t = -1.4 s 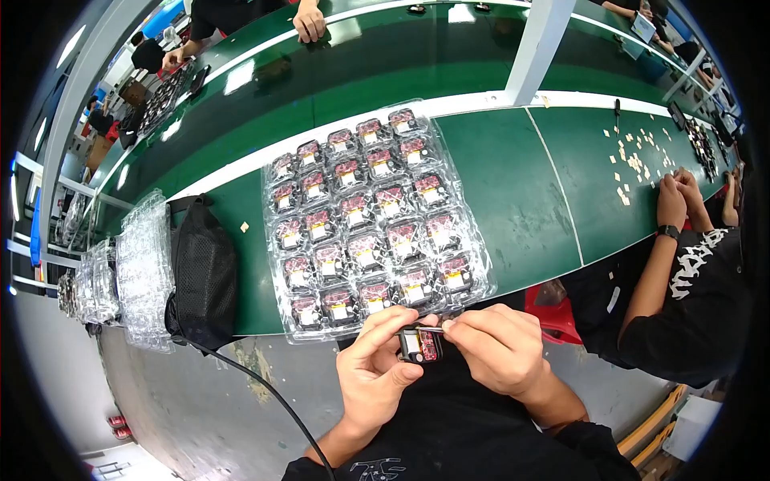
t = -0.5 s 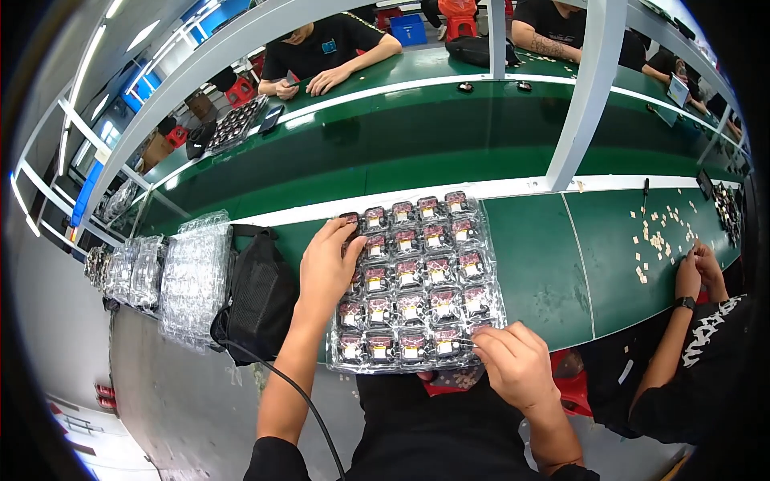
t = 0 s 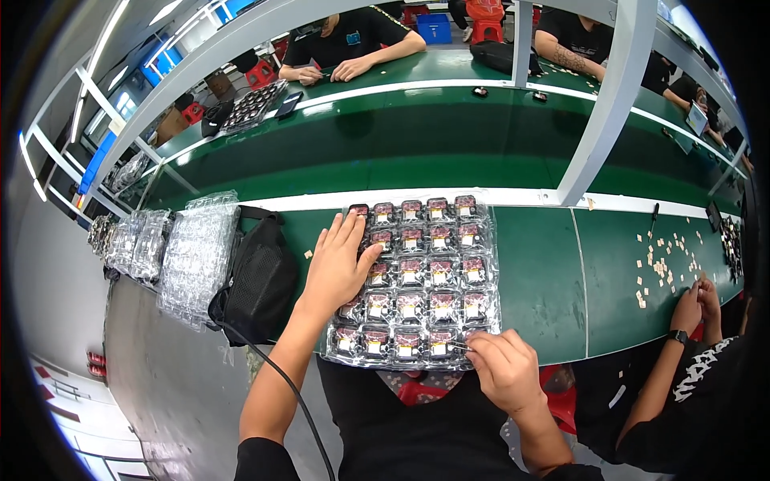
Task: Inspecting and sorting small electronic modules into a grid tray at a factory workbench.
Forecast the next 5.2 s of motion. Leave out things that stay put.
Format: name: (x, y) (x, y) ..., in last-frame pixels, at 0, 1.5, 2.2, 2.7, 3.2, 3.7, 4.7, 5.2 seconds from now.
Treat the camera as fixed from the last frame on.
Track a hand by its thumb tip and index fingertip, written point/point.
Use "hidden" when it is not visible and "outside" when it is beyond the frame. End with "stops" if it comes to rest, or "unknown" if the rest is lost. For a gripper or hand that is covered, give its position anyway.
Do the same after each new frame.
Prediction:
small black electronic module: hidden (598, 314) (598, 314) (598, 314) (593, 311) (465, 389) (446, 387) (445, 387)
metal tweezers: (464, 348) (512, 294) (517, 311) (520, 321) (600, 311) (504, 402) (471, 384) (470, 382)
clear plastic grid tray: (411, 277) (408, 268) (401, 261) (417, 275) stops
left hand: (379, 247)/(359, 218) (447, 299)/(439, 251) (429, 304)/(437, 257) (438, 297)/(433, 251) (452, 363)/(454, 298) (458, 408)/(465, 355) (435, 407)/(444, 352) (440, 407)/(449, 358)
right hand: (471, 355)/(473, 343) (484, 313)/(492, 273) (417, 305)/(421, 264) (499, 326)/(513, 300) (586, 317)/(603, 307) (452, 424)/(490, 383) (473, 391)/(479, 380) (475, 389)/(480, 380)

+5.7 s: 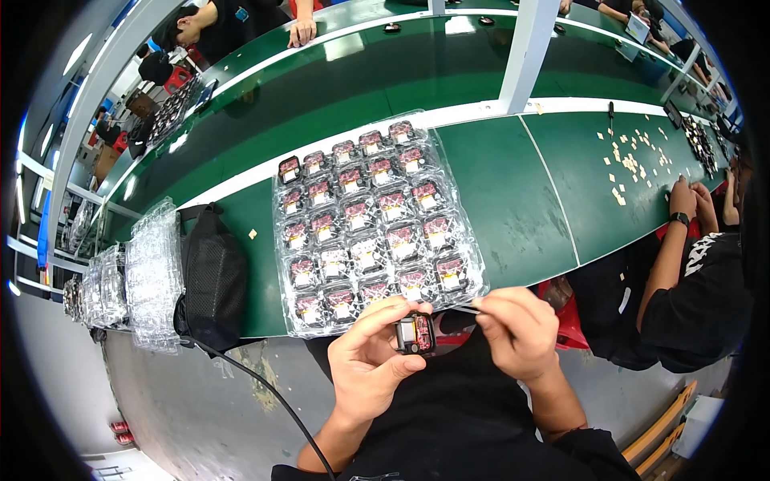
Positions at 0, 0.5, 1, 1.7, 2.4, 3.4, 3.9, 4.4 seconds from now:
small black electronic module: (415, 335) (307, 173) (324, 162) stops
metal tweezers: (472, 310) (513, 232) (508, 236) (505, 239) (500, 228) (496, 223) stops
left hand: (425, 367)/(405, 304) (324, 172)/(304, 165) (342, 175)/(323, 159) (324, 178)/(326, 161) (252, 181)/(263, 173) (261, 181)/(273, 176) stops
right hand: (478, 313)/(479, 299) (512, 236)/(513, 226) (508, 240)/(510, 231) (506, 242)/(508, 233) (507, 233)/(508, 226) (500, 228)/(503, 222) stops

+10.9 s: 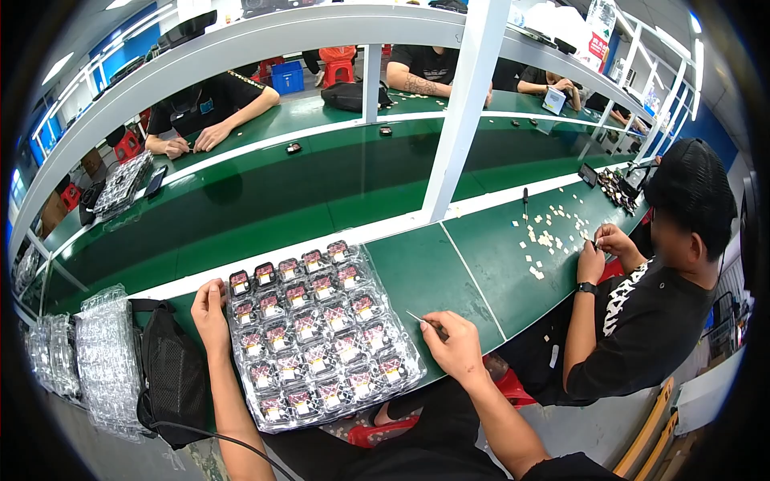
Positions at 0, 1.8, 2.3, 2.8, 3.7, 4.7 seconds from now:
small black electronic module: hidden hidden hidden (527, 271) (481, 289) (436, 372)
metal tweezers: (422, 320) (422, 321) (422, 321) (422, 322) (468, 298) (455, 395)
right hand: (425, 324)/(428, 318) (425, 324)/(428, 318) (425, 324)/(428, 318) (425, 324)/(428, 318) (461, 304)/(473, 292) (436, 377)/(430, 376)

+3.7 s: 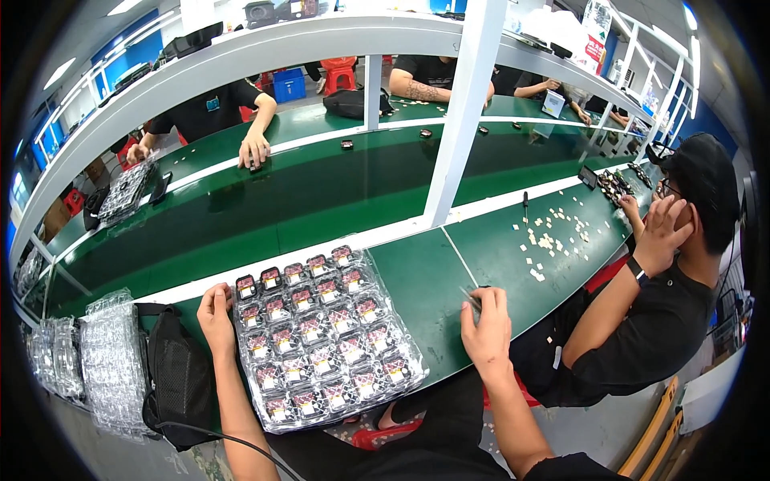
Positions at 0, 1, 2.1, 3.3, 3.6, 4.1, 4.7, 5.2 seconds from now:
small black electronic module: (484, 291) (440, 371) (388, 408) (384, 411) (385, 412) (382, 409) (295, 291) (298, 269)
metal tweezers: (472, 301) (459, 394) (407, 390) (402, 395) (401, 396) (394, 393) (445, 318) (440, 320)
left hand: (218, 288)/(226, 285) (231, 366)/(240, 354) (380, 430)/(360, 385) (385, 429)/(366, 387) (386, 430)/(367, 387) (379, 429)/(360, 384) (304, 297)/(291, 286) (308, 285)/(302, 274)
right hand: (465, 306)/(476, 294) (439, 376)/(434, 375) (422, 400)/(409, 381) (420, 395)/(409, 385) (419, 397)/(407, 386) (419, 398)/(402, 384) (442, 321)/(442, 312) (440, 324)/(440, 314)

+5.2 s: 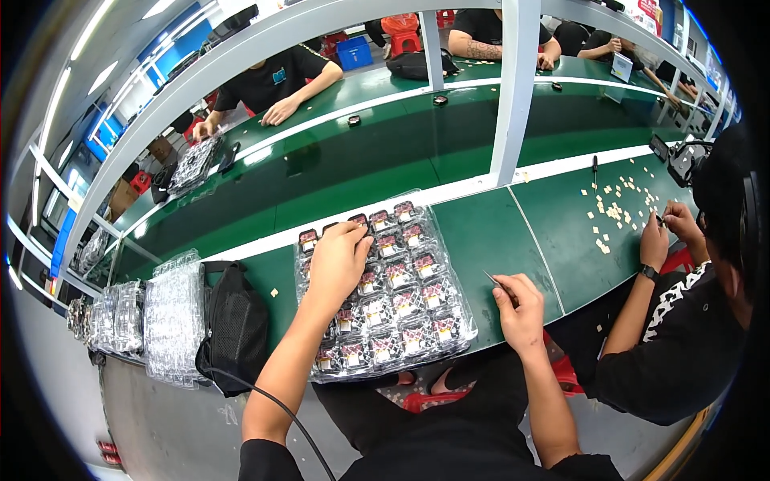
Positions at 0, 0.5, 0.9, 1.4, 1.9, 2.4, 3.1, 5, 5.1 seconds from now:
metal tweezers: (498, 284) (502, 288) (498, 286) (496, 289) (494, 288) (493, 293) (476, 312) stops
left hand: (369, 240)/(364, 230) (400, 290)/(386, 246) unknown
right hand: (498, 288)/(498, 278) (499, 290)/(499, 279) (497, 291)/(498, 280) (496, 291)/(495, 281) (494, 292)/(495, 282) (486, 296)/(489, 287) (462, 318)/(462, 304) (466, 313)/(466, 297) (471, 309)/(473, 292)

